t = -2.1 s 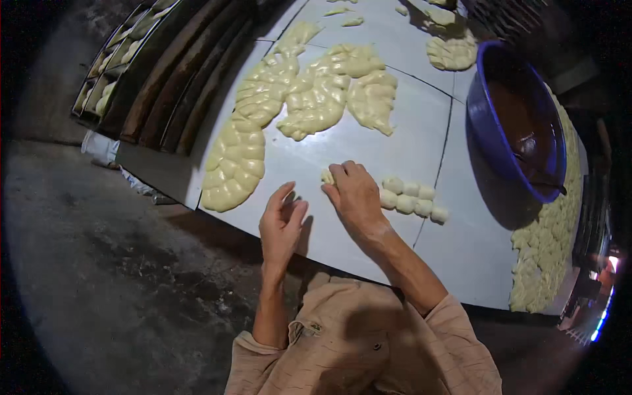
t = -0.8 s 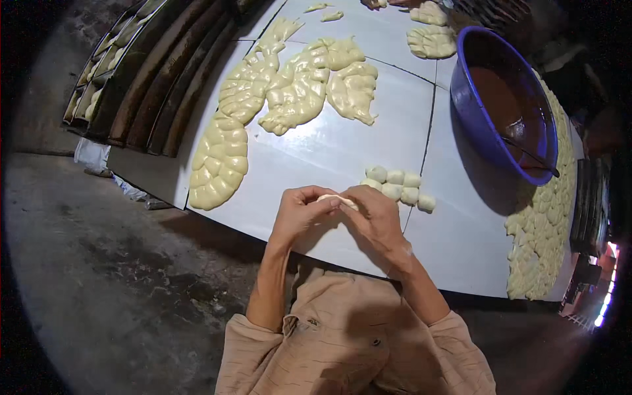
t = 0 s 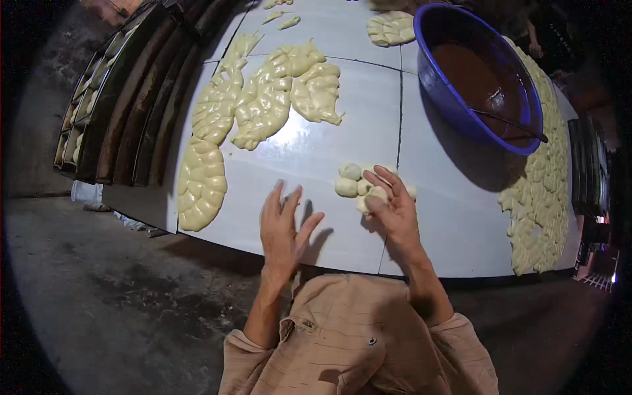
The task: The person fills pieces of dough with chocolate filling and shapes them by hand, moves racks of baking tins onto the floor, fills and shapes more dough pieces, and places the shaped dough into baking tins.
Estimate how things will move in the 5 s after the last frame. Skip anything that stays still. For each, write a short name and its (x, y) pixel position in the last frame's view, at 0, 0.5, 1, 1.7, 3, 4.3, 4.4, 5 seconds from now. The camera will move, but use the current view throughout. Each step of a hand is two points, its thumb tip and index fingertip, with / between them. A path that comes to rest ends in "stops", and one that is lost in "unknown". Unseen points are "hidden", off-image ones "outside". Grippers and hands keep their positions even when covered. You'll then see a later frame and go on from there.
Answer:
small dough piece: (373, 199) (360, 212) (428, 197) (457, 121) (418, 159) (404, 181) (406, 179) hidden
cluster of shaped dough balls: (361, 182) (361, 182) (361, 182) (361, 182) (361, 182) (361, 182) (389, 184) (385, 182)
left hand: (321, 218)/(299, 187) (350, 213)/(348, 206) (442, 219)/(424, 159) (427, 177)/(423, 166) (416, 145)/(412, 140) (392, 196)/(393, 161) (387, 197)/(394, 166) (358, 210)/(383, 151)
right hand: (368, 198)/(372, 169) (368, 212)/(365, 202) (432, 192)/(426, 183) (456, 121)/(458, 121) (423, 152)/(418, 145) (408, 190)/(412, 168) (406, 196)/(412, 168) (386, 213)/(400, 162)

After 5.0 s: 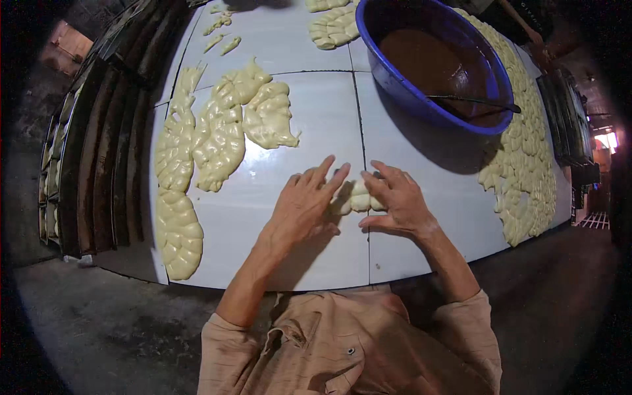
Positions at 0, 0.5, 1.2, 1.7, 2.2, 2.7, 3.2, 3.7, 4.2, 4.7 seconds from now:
cluster of shaped dough balls: (352, 197) (346, 197) (203, 194) (39, 117) (74, 108) (73, 111) (70, 101) stops
black tray of baking tins: (59, 158) (59, 158) (59, 158) (59, 158) (59, 158) (59, 158) (59, 158) (57, 170) (80, 135) (80, 131)
left hand: (332, 227)/(344, 163) (337, 203)/(334, 186) (174, 209)/(174, 201) (34, 128)/(36, 117) (69, 121)/(74, 104) (67, 113)/(70, 106) (36, 164)/(36, 163) (41, 218)/(50, 216) (41, 226)/(49, 192) (47, 180)/(56, 158)
right hand: (360, 225)/(364, 170) (347, 206)/(350, 184) (207, 209)/(206, 180) (37, 126)/(40, 109) (64, 108)/(73, 98) (67, 109)/(71, 103) (68, 88)/(76, 78) (89, 107)/(95, 81) (158, 65)/(169, 48) (118, 89)/(138, 88)

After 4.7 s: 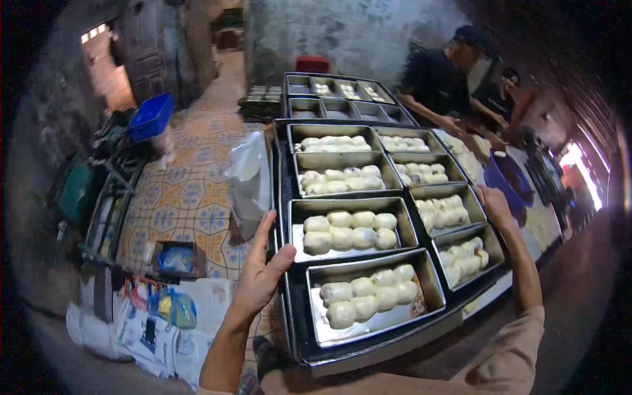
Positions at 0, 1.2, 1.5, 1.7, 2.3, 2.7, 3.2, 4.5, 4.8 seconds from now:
black tray of baking tins: (395, 197) (401, 206) (397, 202) (391, 223) (392, 203) (399, 202) (352, 161) (240, 101) (254, 109)
left hand: (294, 246)/(271, 212) (313, 247)/(285, 196) (292, 223)/(284, 172) (295, 226)/(284, 159) (282, 213)/(285, 201) (279, 220)/(284, 193) (206, 177)/(231, 156) (209, 105)/(213, 106) (228, 108)/(228, 111)
right hand: (476, 185)/(478, 191) (490, 209)/(492, 217) (485, 223)/(491, 233) (481, 240)/(484, 252) (479, 222)/(473, 229) (493, 226)/(488, 230) (494, 221)/(497, 221) (282, 106)/(288, 111) (292, 125)/(295, 131)

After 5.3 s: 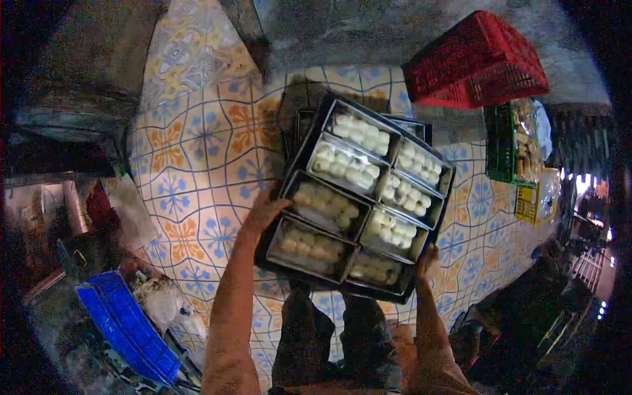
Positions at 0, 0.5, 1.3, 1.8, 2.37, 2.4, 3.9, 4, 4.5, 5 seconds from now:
black tray of baking tins: (367, 202) (354, 183) (347, 178) (347, 178) (347, 178) (347, 178) hidden hidden hidden hidden
left hand: (271, 208)/(265, 188) (284, 202)/(280, 179) (345, 213)/(354, 204) (298, 252)/(295, 240) (274, 304)/(269, 290) (274, 302)/(269, 287) outside outside outside outside
right hand: (412, 245)/(410, 245) (413, 229)/(413, 227) (367, 226)/(368, 209) (375, 253)/(374, 254) (299, 382)/(294, 380) (288, 382)/(283, 379) outside outside outside outside

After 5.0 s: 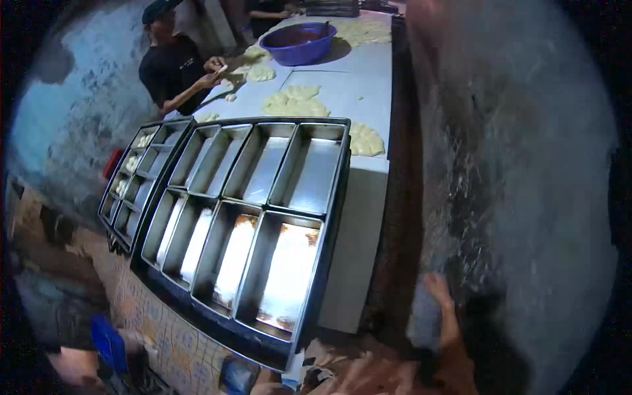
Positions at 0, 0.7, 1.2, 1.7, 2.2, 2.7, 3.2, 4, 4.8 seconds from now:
stretchy strip of dough: hidden hidden hidden hidden (350, 50) (350, 50) (351, 51) (358, 66) (359, 92)
left hand: (296, 348)/(291, 347) (334, 356)/(329, 360) (398, 322)/(386, 330) (409, 280)/(396, 291) (407, 183)/(389, 195) (402, 123)/(386, 128) (346, 51)/(341, 59) (357, 67)/(353, 69) (354, 95)/(345, 101)
right hand: (420, 275)/(420, 276) (428, 237)/(427, 240) (398, 121)/(395, 122) (351, 113)/(349, 114) (357, 85)/(355, 90) (372, 66)/(372, 68) (355, 52)/(356, 51) (361, 70)/(357, 71) (353, 83)/(346, 82)

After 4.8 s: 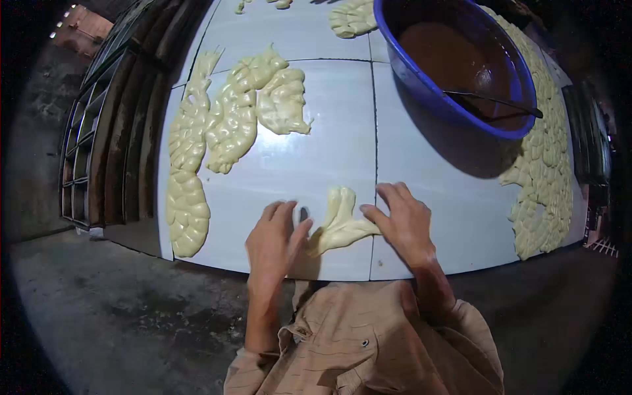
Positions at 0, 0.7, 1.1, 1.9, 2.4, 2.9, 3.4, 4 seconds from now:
stretchy strip of dough: (341, 225) (338, 229) (334, 230) (355, 217) (353, 218) (354, 224) (361, 225) (361, 225)
small dough piece: hidden hidden hidden (367, 191) (365, 197) (380, 188) (384, 182) (452, 188)
left hand: (308, 220)/(294, 202) (319, 210)/(325, 190) (303, 200)/(300, 177) (364, 219)/(345, 198) (364, 219)/(346, 199) (353, 218)/(350, 206) (386, 194)/(375, 174) (457, 209)/(434, 141)
right hand: (365, 210)/(378, 192) (356, 210)/(349, 195) (358, 221)/(355, 203) (356, 205)/(357, 199) (363, 204)/(362, 197) (379, 196)/(381, 188) (392, 181)/(381, 168) (441, 183)/(441, 167)

